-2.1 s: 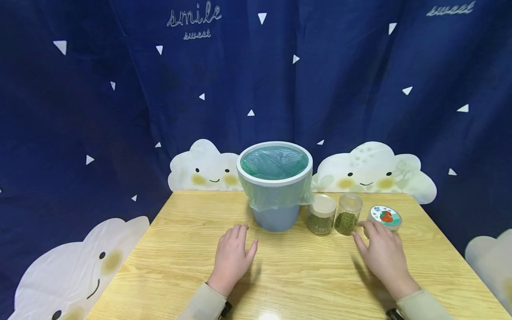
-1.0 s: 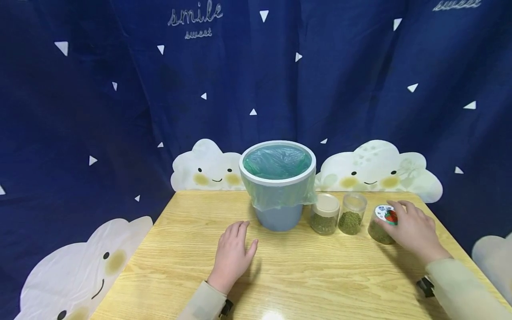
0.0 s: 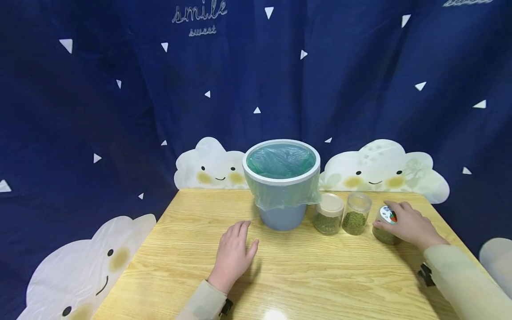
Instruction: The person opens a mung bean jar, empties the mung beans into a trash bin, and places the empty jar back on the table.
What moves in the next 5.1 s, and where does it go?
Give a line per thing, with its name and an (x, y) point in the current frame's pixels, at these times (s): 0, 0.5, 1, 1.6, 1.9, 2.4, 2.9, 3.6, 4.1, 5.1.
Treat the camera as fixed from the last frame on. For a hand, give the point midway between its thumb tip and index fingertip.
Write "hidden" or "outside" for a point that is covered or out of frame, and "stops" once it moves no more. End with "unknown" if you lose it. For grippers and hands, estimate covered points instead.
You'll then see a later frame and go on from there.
clear plastic jar of mung beans: (387, 228) (387, 228) (395, 228) (395, 214) (384, 211) (357, 213) (335, 215) (314, 223) (306, 228) (305, 230)
round jar lid with strawberry sticker: (391, 215) (391, 215) (400, 213) (399, 198) (387, 196) (362, 198) (342, 202) (319, 213) (311, 218) (311, 220)
left hand: (256, 231) (258, 229) (264, 221) (268, 215) (270, 211) (278, 209) (292, 214) (306, 223) (311, 227) (310, 230)
right hand: (381, 212) (383, 213) (390, 210) (388, 197) (374, 196) (348, 196) (327, 201) (307, 212) (299, 218) (297, 219)

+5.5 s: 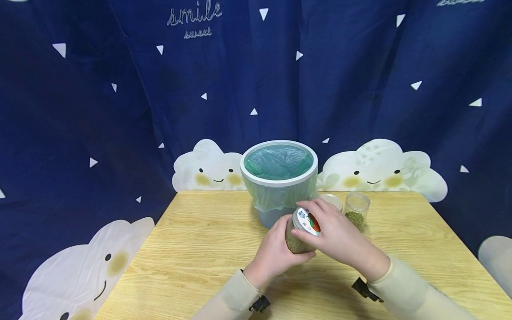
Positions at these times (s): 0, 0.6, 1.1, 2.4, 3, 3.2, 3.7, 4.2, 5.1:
clear plastic jar of mung beans: (303, 233) (303, 236) (302, 241) (305, 244) stops
round jar lid with strawberry sticker: (309, 222) (309, 225) (309, 229) (315, 235) (315, 238) (316, 240) (316, 242) (314, 240) (314, 238)
left hand: (307, 234) (308, 237) (310, 242) (309, 247) (310, 250) stops
right hand: (297, 217) (298, 222) (297, 227) (304, 232) (303, 235) (303, 237) (304, 241) (304, 239) (306, 236)

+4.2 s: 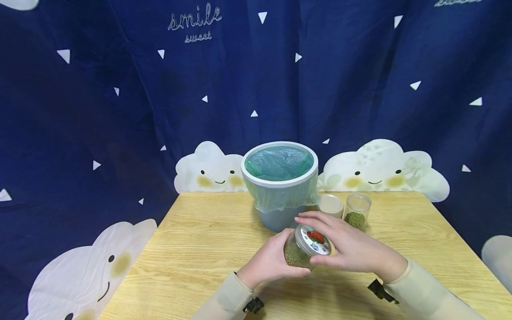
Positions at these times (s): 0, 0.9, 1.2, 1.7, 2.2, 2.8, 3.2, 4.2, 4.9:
right hand: (304, 239) (306, 237) (306, 239) (309, 243) (309, 246) (308, 238) (307, 240) (311, 250) (305, 245)

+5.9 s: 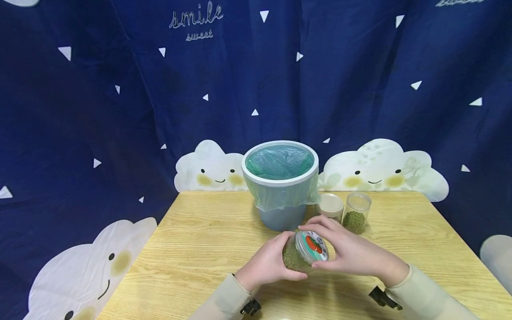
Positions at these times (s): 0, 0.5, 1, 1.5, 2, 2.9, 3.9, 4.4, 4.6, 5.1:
clear plastic jar of mung beans: (302, 252) (303, 253) (301, 251) (301, 251) (301, 255) (301, 255) (297, 255) (296, 248) stops
round jar lid with strawberry sticker: (314, 246) (314, 247) (312, 243) (312, 244) (313, 249) (314, 250) (321, 243) (333, 239) (337, 241) (343, 253)
right hand: (308, 247) (309, 248) (309, 241) (308, 245) (312, 250) (307, 249) (314, 241) (325, 239) (329, 240) (337, 253)

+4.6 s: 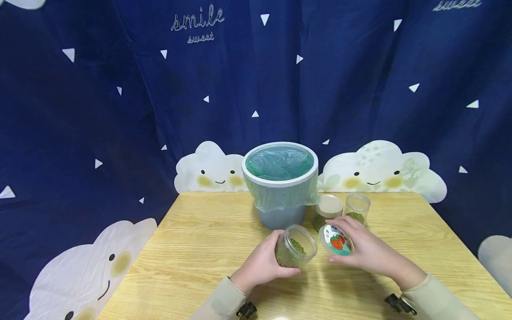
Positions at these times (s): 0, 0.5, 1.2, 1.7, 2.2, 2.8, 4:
round jar lid with strawberry sticker: (337, 241) (343, 252) (344, 261) (342, 262) (344, 263) stops
right hand: (328, 240) (336, 253) (338, 263) (336, 265) (336, 267) (336, 264) (338, 205)

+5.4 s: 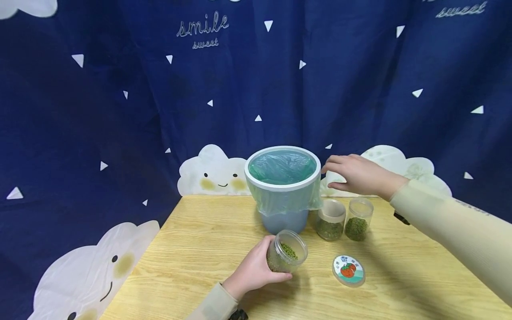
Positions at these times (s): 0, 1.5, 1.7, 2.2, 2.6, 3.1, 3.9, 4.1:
clear plastic jar of mung beans: (286, 252) (298, 250) (295, 245) (282, 228) (267, 201) (262, 180) (250, 168) (247, 165)
left hand: (289, 256) (300, 254) (298, 249) (284, 232) (269, 205) (263, 185) (252, 168) (250, 165)

